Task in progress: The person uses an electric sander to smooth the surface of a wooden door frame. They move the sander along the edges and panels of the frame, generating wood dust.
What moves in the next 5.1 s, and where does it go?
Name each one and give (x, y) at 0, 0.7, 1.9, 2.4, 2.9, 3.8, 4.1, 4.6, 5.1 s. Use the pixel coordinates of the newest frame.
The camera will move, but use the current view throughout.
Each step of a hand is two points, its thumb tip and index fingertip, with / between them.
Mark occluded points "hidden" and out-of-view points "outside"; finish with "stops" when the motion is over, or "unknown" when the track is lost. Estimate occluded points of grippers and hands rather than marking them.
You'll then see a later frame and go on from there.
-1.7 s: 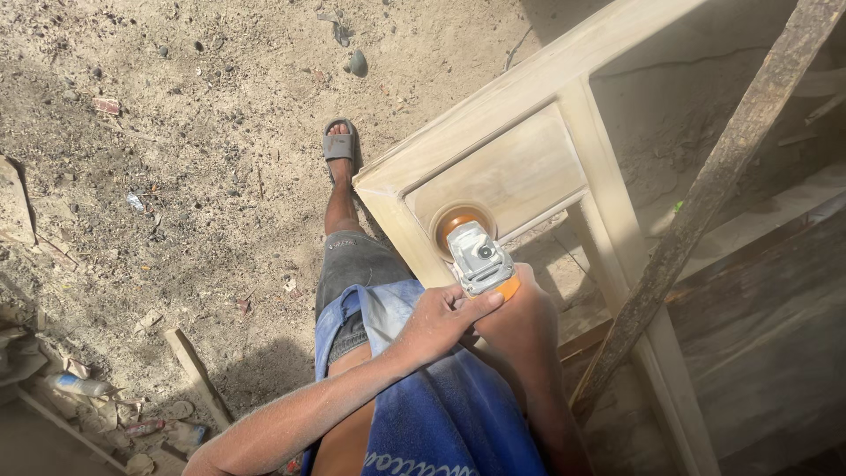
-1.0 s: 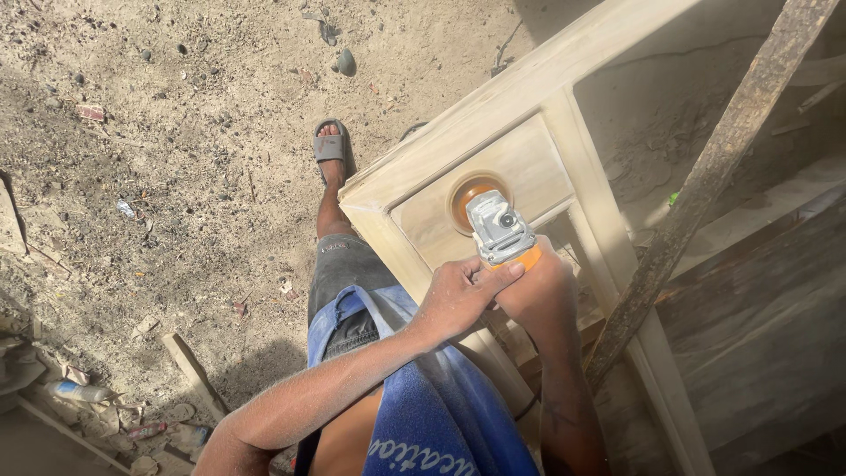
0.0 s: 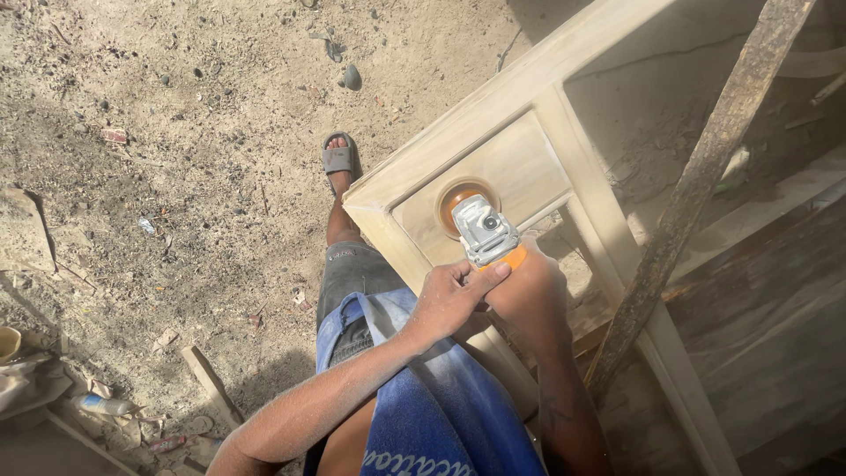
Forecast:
orange and gray electric sander: (490, 243) (480, 245) (584, 211) (584, 216) (513, 248) (442, 278) (433, 277) (487, 261) (642, 247)
left hand: (503, 269)/(499, 288) (492, 268)/(494, 283) (599, 233)/(583, 258) (599, 239)/(571, 272) (527, 274)/(513, 300) (452, 305)/(447, 326) (444, 304)/(444, 324) (495, 291)/(485, 314) (494, 236)/(498, 183)
right hand: (477, 270)/(507, 257) (473, 268)/(494, 259) (571, 234)/(594, 228) (560, 246)/(590, 231) (498, 280)/(521, 275) (436, 302)/(460, 290) (425, 301)/(450, 287) (470, 289)/(494, 280) (606, 269)/(621, 246)

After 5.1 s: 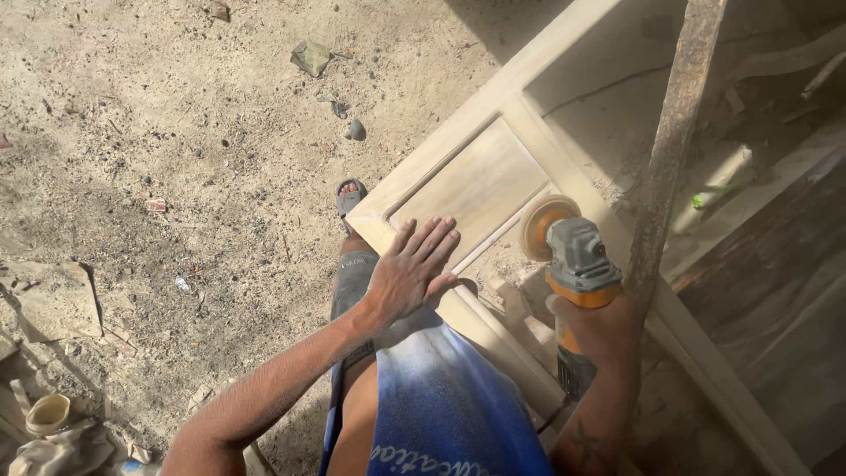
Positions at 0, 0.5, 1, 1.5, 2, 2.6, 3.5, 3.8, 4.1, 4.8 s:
orange and gray electric sander: (582, 275) (643, 288) (547, 367) (540, 381) (541, 458) outside outside outside outside (691, 462)
left hand: (456, 277)/(455, 231) (585, 131)/(595, 84) (601, 140)/(607, 88) (585, 149)/(597, 97) (513, 212)/(515, 167) (607, 286)/(615, 248) (689, 376)/(683, 345) (707, 329)/(671, 287) (687, 322)/(662, 284) (687, 323)/(665, 284)
right hand: (553, 297)/(567, 277) (610, 291)/(625, 284) (521, 352)/(529, 354) (514, 371)/(524, 378) (517, 452)/(527, 449) outside outside outside outside (677, 461)/(684, 465)

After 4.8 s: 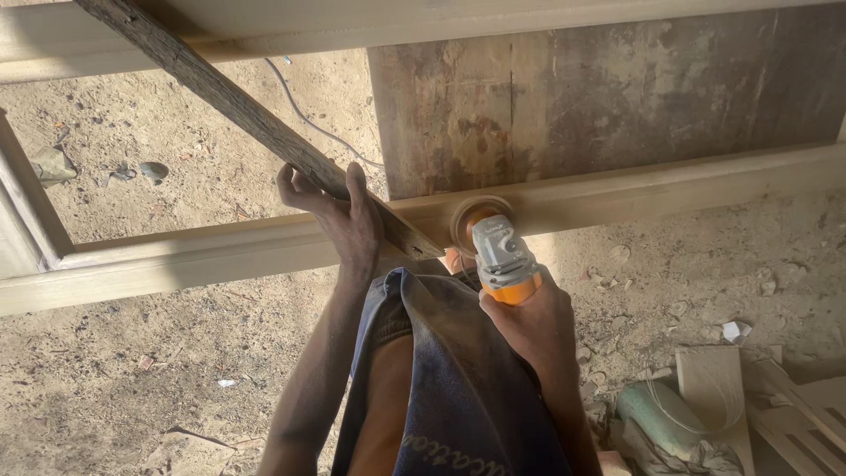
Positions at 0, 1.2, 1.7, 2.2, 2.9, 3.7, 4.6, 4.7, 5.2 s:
orange and gray electric sander: (508, 271) (522, 269) (551, 267) (600, 268) (501, 265) (633, 253) (785, 208) (798, 207) outside
left hand: (350, 168)/(284, 167) (340, 175)/(277, 172) (350, 172)/(285, 168) (361, 171)/(292, 168) (359, 174)/(291, 168) (365, 170)/(313, 160) (342, 181)/(305, 170) (339, 181)/(320, 172) (339, 156)/(333, 159)
right hand: (483, 294)/(510, 277) (499, 295)/(523, 274) (525, 292)/(547, 277) (563, 287)/(580, 277) (480, 290)/(510, 271) (610, 274)/(632, 261) (766, 232)/(775, 220) (780, 229)/(788, 219) outside

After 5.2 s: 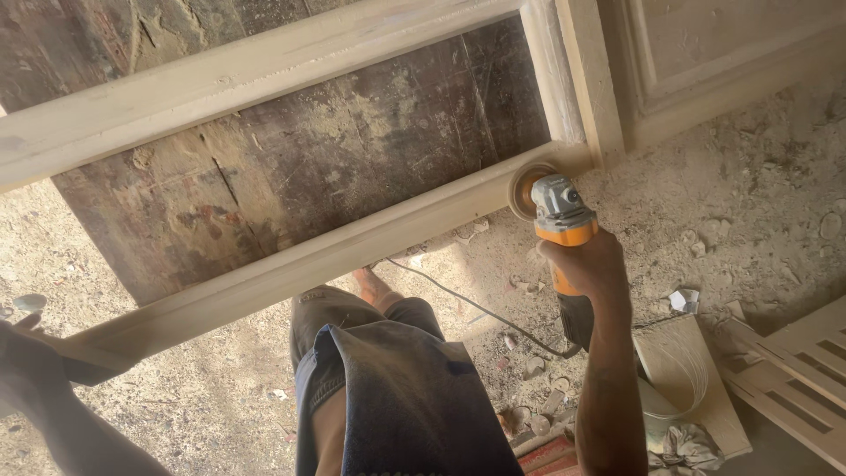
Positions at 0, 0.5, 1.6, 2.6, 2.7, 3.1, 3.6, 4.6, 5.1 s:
orange and gray electric sander: (566, 223) (537, 235) (197, 379) (424, 274) (451, 263) (530, 232) (594, 206) (326, 100) (237, 94)
left hand: outside/(18, 318) (18, 327)/outside (21, 327)/outside (36, 325)/outside (42, 316)/(3, 314) (280, 247)/(247, 217) (363, 285)/(361, 250) (339, 183)/(358, 169) (321, 194)/(304, 136)
right hand: (546, 249)/(559, 236) (517, 261)/(534, 248) (178, 418)/(218, 382) (409, 306)/(433, 287) (437, 293)/(460, 276) (516, 258)/(542, 242) (578, 230)/(591, 217) (290, 134)/(315, 123) (205, 126)/(242, 116)

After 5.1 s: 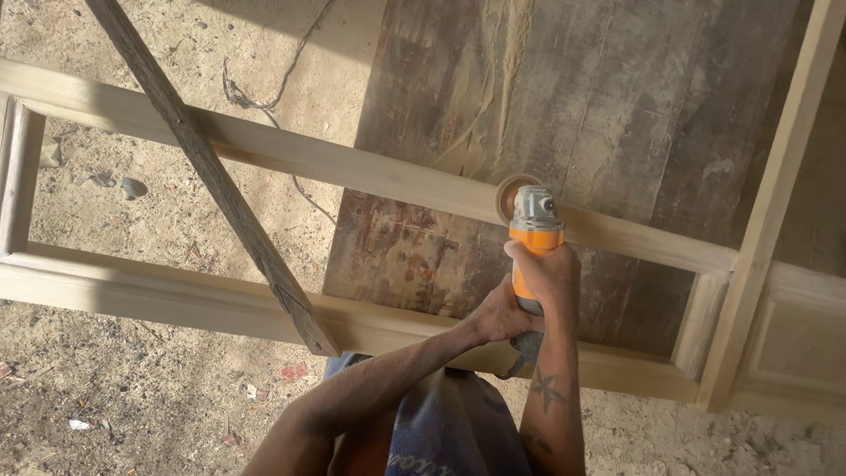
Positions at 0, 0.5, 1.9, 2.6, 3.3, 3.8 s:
orange and gray electric sander: (535, 234) (535, 229) (389, 209) (284, 213) (190, 220) (206, 220)
left hand: (554, 329)/(547, 276) (556, 319)/(540, 271) (436, 294)/(421, 246) (346, 291)/(331, 242) (274, 293)/(265, 251) (278, 299)/(269, 252)
right hand: (511, 243)/(524, 244) (512, 242)/(523, 241) (367, 233)/(388, 231) (266, 241)/(299, 235) (178, 256)/(213, 243) (195, 256)/(230, 236)

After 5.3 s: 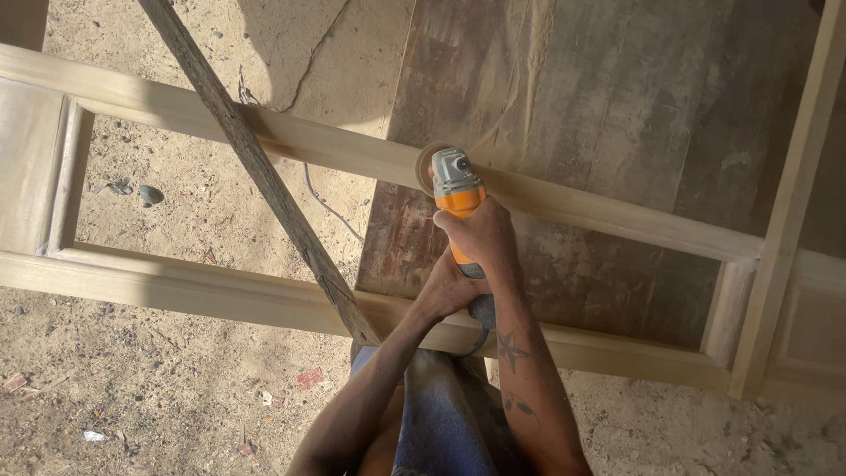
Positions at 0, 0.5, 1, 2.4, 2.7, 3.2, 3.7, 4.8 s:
orange and gray electric sander: (460, 197) (492, 198) (534, 209) (632, 232) (647, 237) (667, 239) (689, 252) (737, 274)
left hand: (504, 284)/(486, 241) (529, 286)/(512, 247) (565, 299)/(545, 257) (656, 322)/(632, 279) (668, 325)/(642, 285) (688, 326)/(661, 283) (706, 337)/(682, 296) (752, 357)/(724, 313)
right hand: (441, 219)/(457, 214) (472, 220)/(488, 214) (513, 227)/(525, 223) (616, 248)/(623, 245) (632, 252)/(637, 250) (653, 252)/(655, 250) (676, 263)/(679, 261) (719, 279)/(720, 277)

